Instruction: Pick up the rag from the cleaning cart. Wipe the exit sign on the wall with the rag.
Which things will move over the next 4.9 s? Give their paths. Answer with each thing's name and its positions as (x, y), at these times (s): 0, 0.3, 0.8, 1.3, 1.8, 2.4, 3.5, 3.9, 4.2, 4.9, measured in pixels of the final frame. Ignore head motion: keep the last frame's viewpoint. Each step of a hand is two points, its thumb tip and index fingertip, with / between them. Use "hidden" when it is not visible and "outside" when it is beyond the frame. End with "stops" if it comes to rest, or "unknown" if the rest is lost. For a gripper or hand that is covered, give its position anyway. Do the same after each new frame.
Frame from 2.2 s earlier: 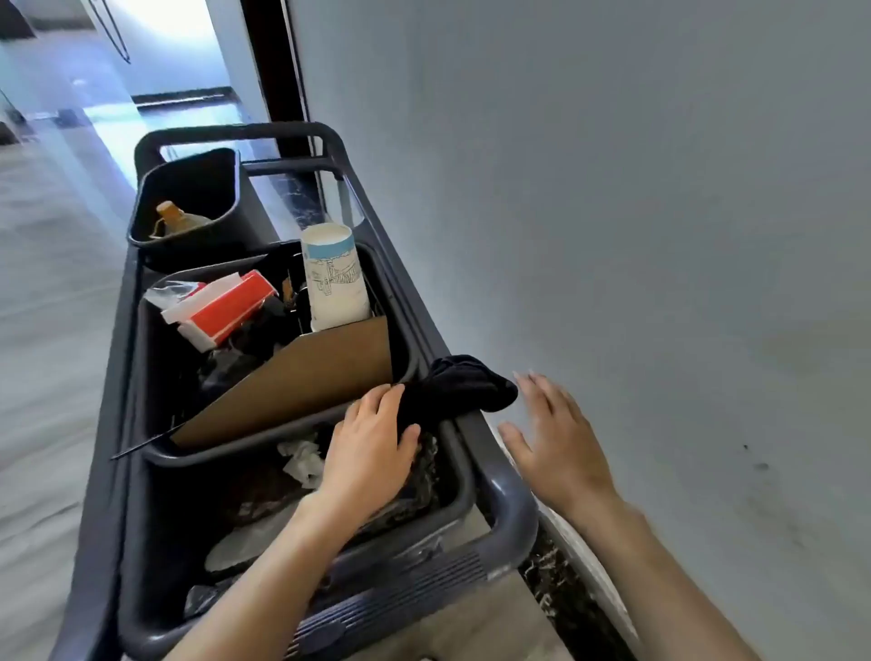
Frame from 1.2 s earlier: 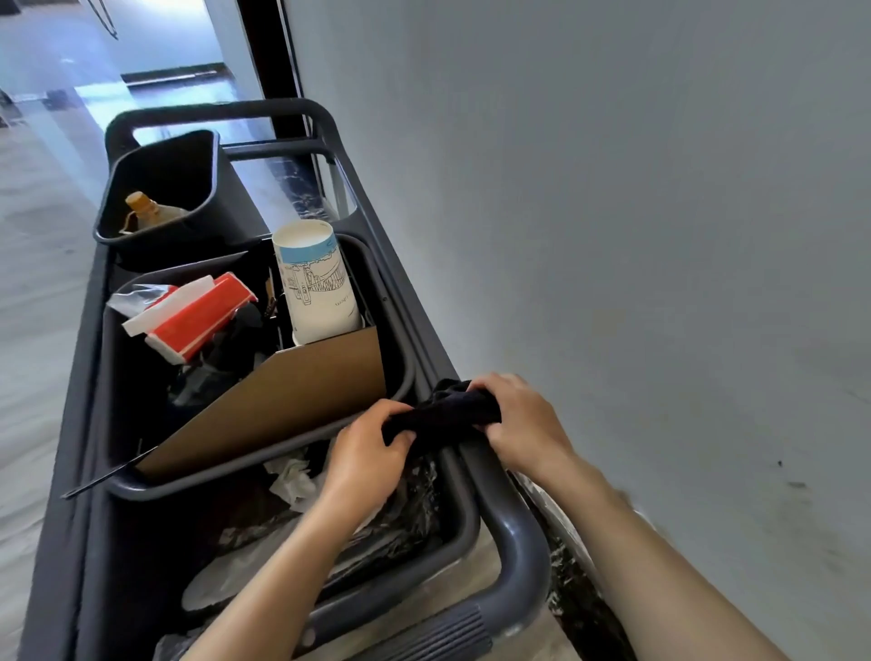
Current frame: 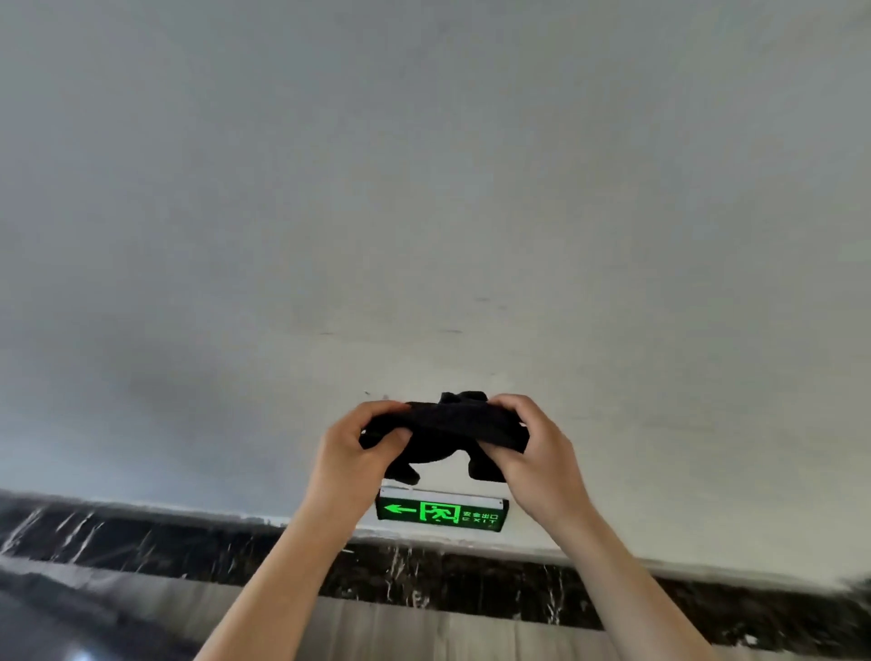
black cloth rag: (446, 427) (494, 453) (472, 507) (447, 531) (458, 534) (434, 504) (392, 503) (416, 505) (439, 506) (468, 510)
left hand: (401, 433)/(410, 411) (455, 452)/(462, 443) (455, 510)/(459, 500) (418, 515)/(427, 514) (425, 444)/(434, 428) (428, 437)/(436, 418) stops
right hand: (475, 435)/(478, 410) (519, 456)/(523, 437) (475, 508)/(482, 487) (447, 534)/(454, 514) (459, 543)/(466, 518) (422, 512)/(440, 494) (400, 519)/(400, 496) (420, 526)/(426, 497) (440, 528)/(448, 499) (466, 518)/(479, 494)

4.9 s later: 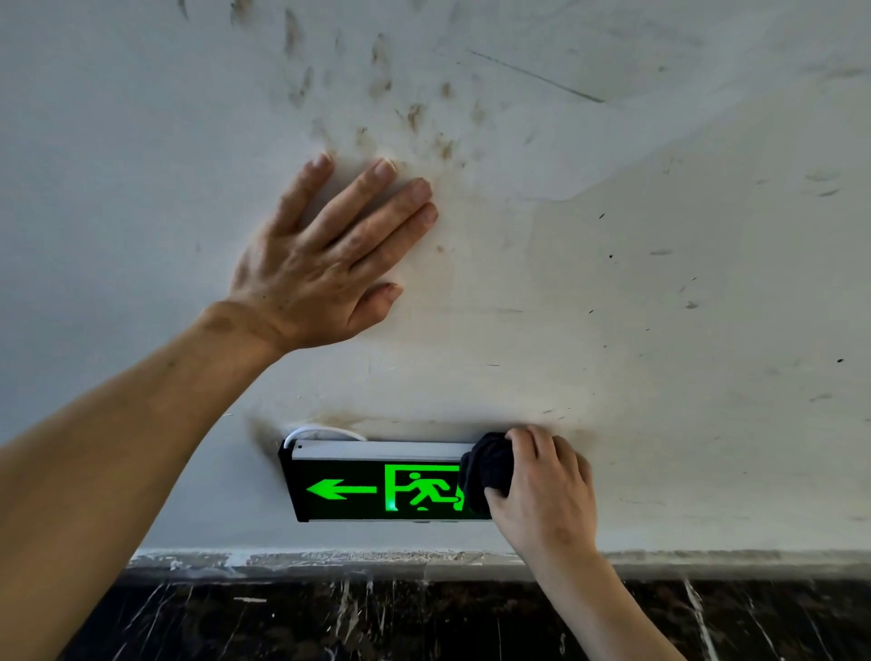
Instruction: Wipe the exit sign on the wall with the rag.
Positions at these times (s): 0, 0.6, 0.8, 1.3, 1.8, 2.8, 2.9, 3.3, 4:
black cloth rag: (489, 472) (504, 502) (521, 562) (580, 475) (571, 473) (545, 524) (544, 526) (517, 588) (460, 546)
right hand: (486, 489)/(508, 437) (497, 521)/(517, 479) (521, 566)/(534, 524) (570, 484)/(599, 439) (542, 471)/(581, 439) (547, 526)/(545, 492) (547, 525)/(544, 491) (521, 577)/(525, 569) (456, 537)/(465, 523)

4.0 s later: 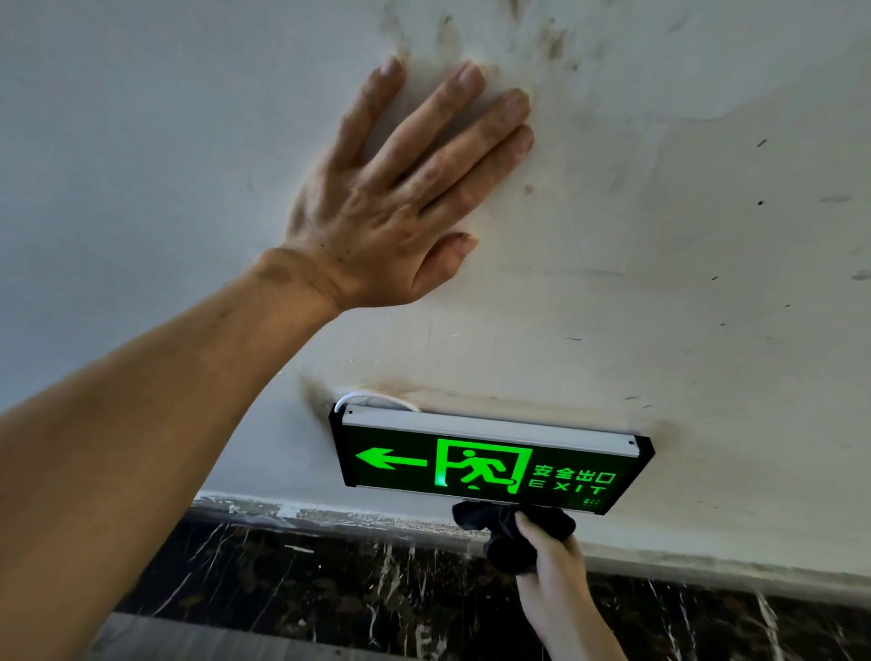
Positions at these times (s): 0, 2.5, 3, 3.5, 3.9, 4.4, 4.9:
black cloth rag: (512, 530) hidden hidden (483, 552) (611, 523) (578, 493) (435, 474)

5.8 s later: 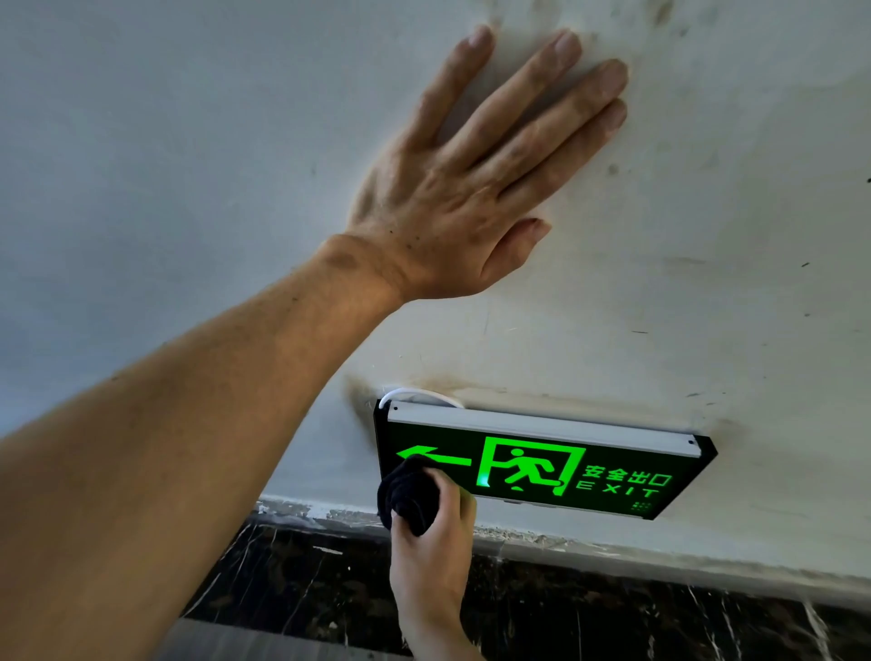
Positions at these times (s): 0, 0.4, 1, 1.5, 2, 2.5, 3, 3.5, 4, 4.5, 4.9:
black cloth rag: (408, 496) (452, 502) (562, 516) (616, 521) (611, 499) (557, 514) (694, 509) (535, 525) (358, 468) (326, 396) (352, 426)
left hand: (535, 188)/(586, 76) (536, 189)/(586, 74) (532, 186)/(583, 66) (534, 188)/(585, 69) (534, 189)/(588, 65) (529, 194)/(587, 75) (584, 393)/(592, 335) (543, 536)/(538, 459) (353, 475)/(336, 417) (334, 421)/(304, 378) (366, 450)/(347, 413)
right hand: (393, 512)/(417, 465) (442, 511)/(473, 478) (561, 512)/(602, 499) (630, 508)/(667, 512) (603, 479)/(648, 472) (559, 501)/(590, 474) (708, 520)/(712, 446) (630, 429)/(614, 334) (561, 218)/(588, 94) (552, 203)/(583, 91) (550, 204)/(582, 87)

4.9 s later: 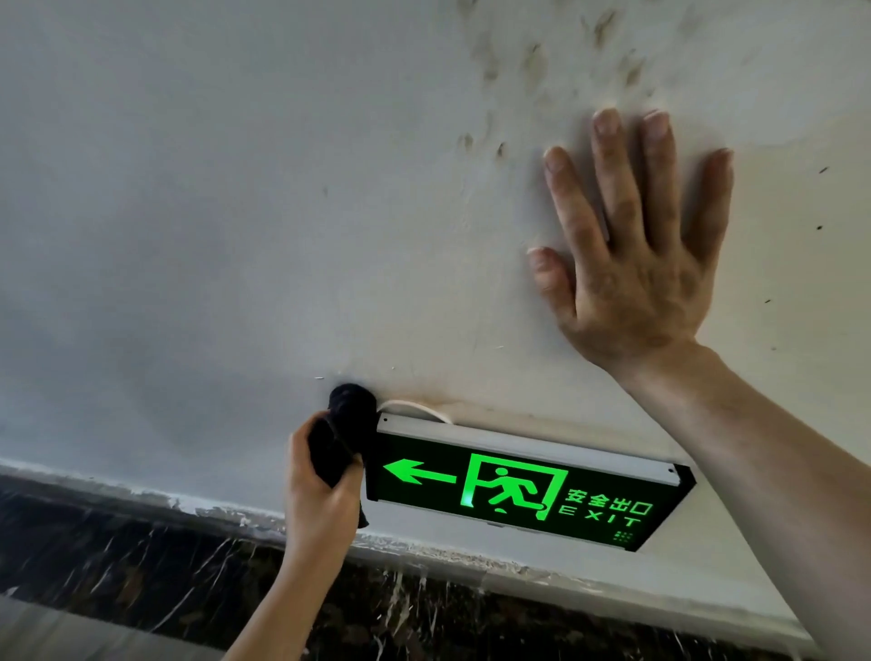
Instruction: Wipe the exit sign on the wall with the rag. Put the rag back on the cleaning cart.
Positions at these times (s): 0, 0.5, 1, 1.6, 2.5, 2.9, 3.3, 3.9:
black cloth rag: (344, 436) (348, 471) (350, 492) (403, 586) (634, 494) (665, 479) hidden hidden
left hand: (355, 461)/(340, 422) (355, 494)/(351, 463) (353, 517)/(352, 483) (392, 609)/(397, 559) (652, 515)/(607, 438) (607, 454)/(615, 412) outside unknown
right hand: (539, 236)/(568, 138) (539, 234)/(567, 140) (539, 234)/(570, 141) (543, 239)/(572, 146) (649, 586)/(668, 400) (756, 463)/(749, 452) unknown

